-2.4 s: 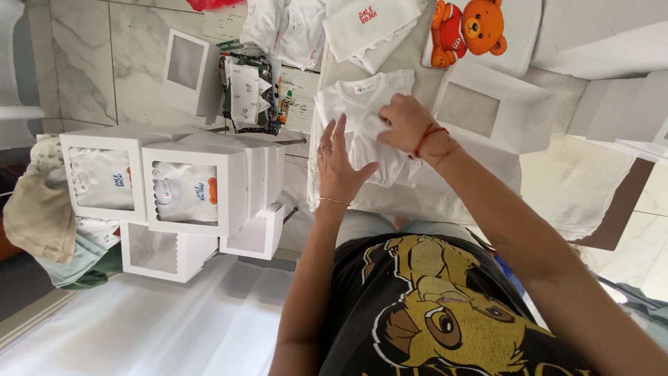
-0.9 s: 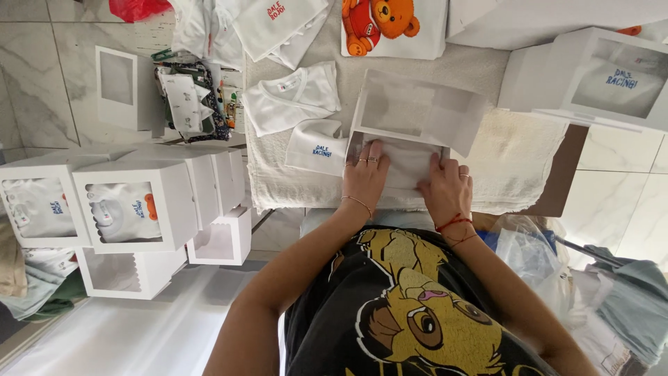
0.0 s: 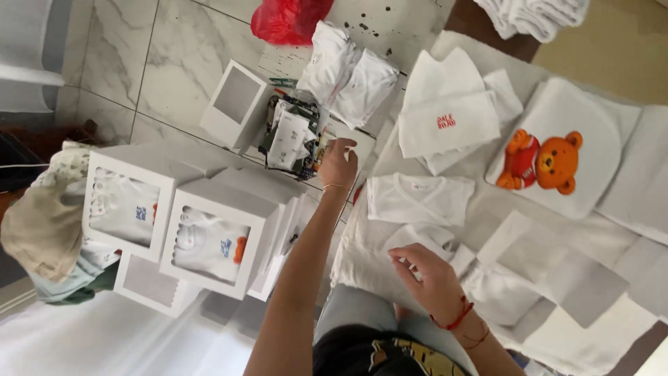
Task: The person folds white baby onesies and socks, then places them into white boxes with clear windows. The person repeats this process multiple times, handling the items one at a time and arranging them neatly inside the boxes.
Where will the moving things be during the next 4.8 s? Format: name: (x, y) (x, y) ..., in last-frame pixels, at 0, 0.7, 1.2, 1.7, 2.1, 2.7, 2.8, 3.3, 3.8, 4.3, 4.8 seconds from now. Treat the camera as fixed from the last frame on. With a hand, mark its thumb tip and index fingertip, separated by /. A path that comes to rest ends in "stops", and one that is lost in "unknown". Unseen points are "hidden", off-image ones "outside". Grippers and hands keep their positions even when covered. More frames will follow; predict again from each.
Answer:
folded white bear onesie: (364, 88) (364, 88) (361, 68) (367, 74) (353, 64) (402, 179) (410, 188) (409, 193) (412, 187) (464, 174) (452, 121)
folded white bear onesie: hidden hidden hidden hidden (366, 47) (366, 47) (366, 47) (363, 73) (379, 113) (458, 133) (457, 71)
left hand: (349, 153)/(355, 145) (362, 98)/(368, 80) (337, 85)/(345, 64) (358, 102)/(363, 65) (330, 80)/(340, 62) (346, 118)/(359, 129) (353, 92)/(353, 92) (352, 90)/(364, 80) (356, 183)/(379, 126) (338, 63)/(338, 56) (329, 83)/(333, 57)
right hand: (396, 263)/(389, 256) (385, 193)/(384, 201) (381, 182)/(381, 191) (381, 182)/(379, 189) (382, 182)/(380, 188) (404, 165)/(405, 150) (415, 174)/(414, 159) (412, 184)/(413, 166) (411, 166)/(409, 149) (476, 157)/(478, 125) (475, 87)/(467, 85)

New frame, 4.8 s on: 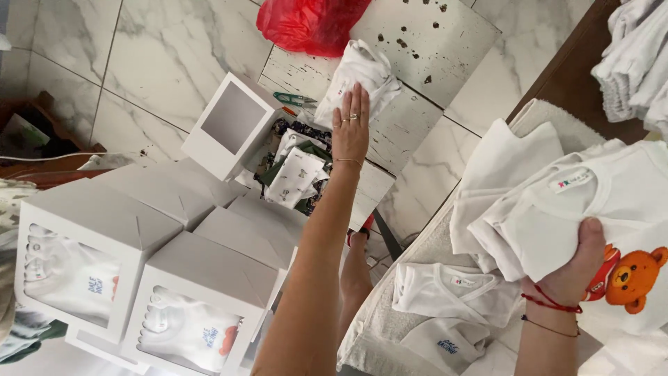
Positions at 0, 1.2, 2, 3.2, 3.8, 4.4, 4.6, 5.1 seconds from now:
white baby hat with blue lettering: (444, 343) (444, 343) (444, 343) (468, 366) outside outside outside outside
folded white bear onesie: (532, 238) (525, 232) (552, 248) hidden hidden hidden hidden hidden
folded white bear onesie: (579, 209) (576, 206) (599, 219) (562, 232) stops
folded white bear onesie: (358, 84) (356, 92) (405, 95) hidden hidden hidden hidden hidden
left hand: (354, 121)/(365, 93) (386, 125)/(382, 133) (420, 145)/(401, 86) (459, 361)/(441, 344) outside outside outside outside
right hand: (588, 220)/(573, 209) (583, 220)/(560, 194) (624, 232)/(629, 217) outside outside outside outside outside

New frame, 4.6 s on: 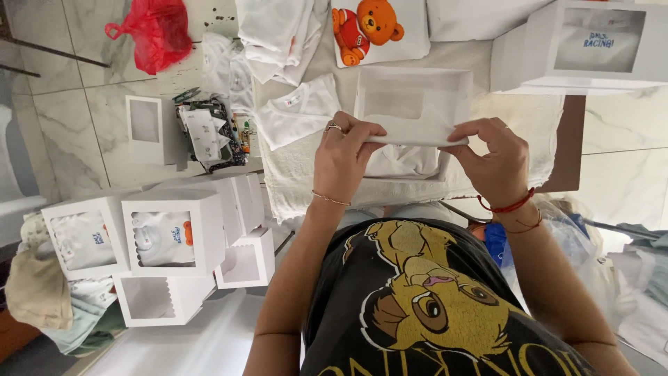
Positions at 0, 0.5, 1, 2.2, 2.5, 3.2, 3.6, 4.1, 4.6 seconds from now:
plain white baby garment: (403, 162) (403, 162) (403, 162) (403, 162) (403, 162) (403, 162) (431, 127) outside hidden
white window box: (409, 125) (409, 125) (409, 125) (409, 125) (404, 126) (404, 162) (439, 145) (657, 27) (617, 28)
white baby hat with blue lettering: (414, 134) (415, 168) (411, 162) (399, 156) (402, 163) (402, 163) (430, 151) (655, 31) (630, 39)
left hand: (383, 138)/(379, 133) (382, 146)/(382, 144) (386, 174)/(389, 153) (375, 159)/(379, 156) (371, 108)/(340, 84) (350, 192)/(361, 154) (398, 167)/(383, 155) (598, 82)/(558, 41) (320, 89)/(317, 72)
right hand: (440, 139)/(452, 138) (457, 146)/(466, 144) (435, 169)/(432, 154) (419, 167)/(413, 152) (461, 122)/(476, 96) (450, 183)/(436, 164) (484, 177)/(496, 146) outside (464, 107)/(460, 94)

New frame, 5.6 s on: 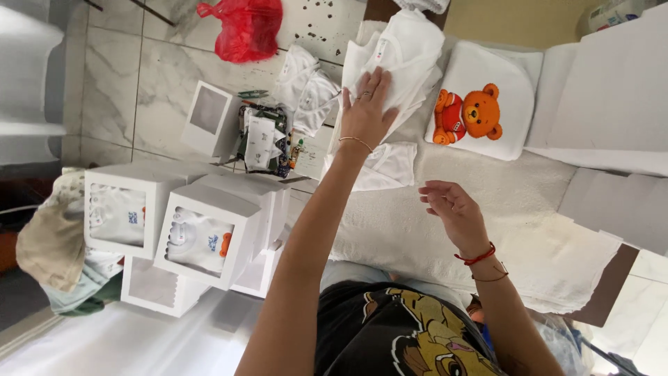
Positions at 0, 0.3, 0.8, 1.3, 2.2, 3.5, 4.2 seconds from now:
white window box: (210, 117) (210, 117) (210, 115) (345, 188) (470, 285) (558, 260) (477, 223)
left hand: (395, 111)/(387, 74) (294, 108)/(285, 88) (229, 126)/(181, 100) (341, 240)/(317, 160) (460, 355)/(429, 261) (520, 363)/(493, 293) (407, 105)/(410, 74)
right hand: (431, 195)/(427, 183) (418, 199)/(414, 191) (360, 216)/(358, 204) (382, 198)/(370, 186) (505, 340)/(519, 278) (545, 343)/(636, 346) (463, 289)/(448, 276)

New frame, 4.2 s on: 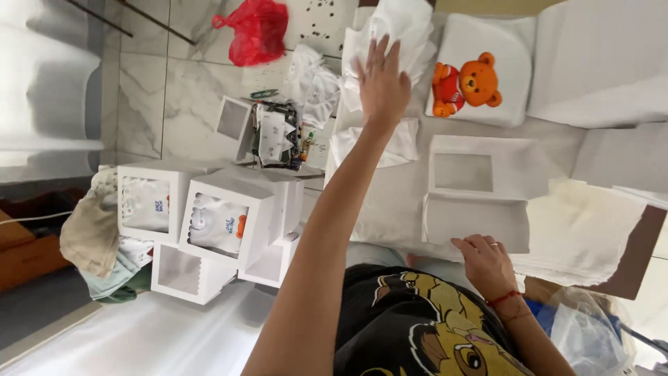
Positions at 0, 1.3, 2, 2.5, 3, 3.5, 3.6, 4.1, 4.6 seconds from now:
folded white bear onesie: (397, 37) (377, 8) (379, 61) (379, 61) (379, 61) (379, 61) (379, 61) hidden hidden
folded white bear onesie: hidden hidden (396, 58) (390, 28) (382, 40) (396, 120) (391, 126) (393, 146) (393, 146)
white baby hats with red lettering: (365, 58) (365, 58) (365, 58) (365, 58) (365, 58) (365, 58) (365, 58) (349, 42) (345, 31)
stack of folded white baby tops: hidden hidden hidden hidden hidden (417, 29) (417, 29) (395, 64) (395, 54)
left hand: (398, 74)/(397, 43) (366, 61)/(361, 3) (356, 135)/(379, 113) (395, 69)/(381, 18) (354, 58)/(377, 18) (377, 106)/(387, 101) (384, 93)/(386, 68) (355, 56)/(348, 44) (353, 42)/(339, 30)
right hand: (471, 253)/(455, 242) (396, 81)/(400, 48) (411, 55)/(412, 59) (394, 23)/(390, 29) (447, 31)/(422, 46) (399, 112)/(401, 94) (395, 110)/(398, 90) (412, 75)/(417, 71) (393, 52)/(403, 55)

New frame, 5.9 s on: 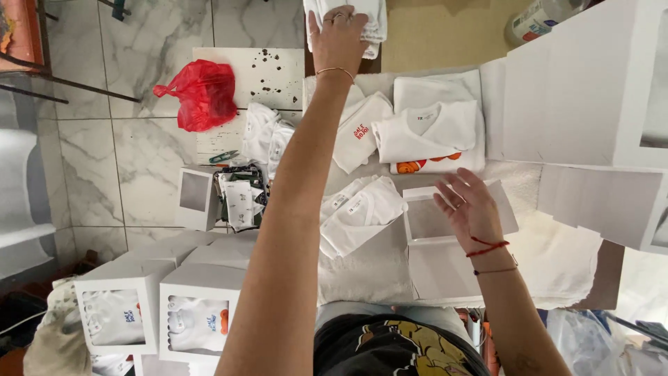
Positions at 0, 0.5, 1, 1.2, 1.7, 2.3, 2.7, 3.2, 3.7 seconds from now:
stack of folded white baby tops: (426, 131) (424, 131) (438, 109) (428, 111) stops
folded white onesie: (281, 149) (281, 149) (281, 149) (281, 149) (277, 146) (267, 123) hidden hidden hidden
pair of folded white bear onesies: (260, 131) (260, 131) (260, 131) (260, 131) (260, 131) (260, 131) (261, 131) (266, 134) (392, 224)
left hand: (366, 48)/(364, 24) (349, 116)/(354, 109) (314, 203)/(322, 201) (303, 200)/(310, 197) (279, 173)/(262, 168) (259, 145)/(254, 139) (268, 150)/(255, 118) (245, 149)/(243, 137) (390, 250)/(383, 218)
right hand: (456, 181)/(458, 171) (436, 135)/(434, 146) (442, 107)/(455, 87) (418, 121)/(427, 97) (383, 130)/(404, 100) (376, 128)/(395, 100) (372, 127)/(390, 100) (380, 133)/(403, 100) (395, 265)/(405, 211)

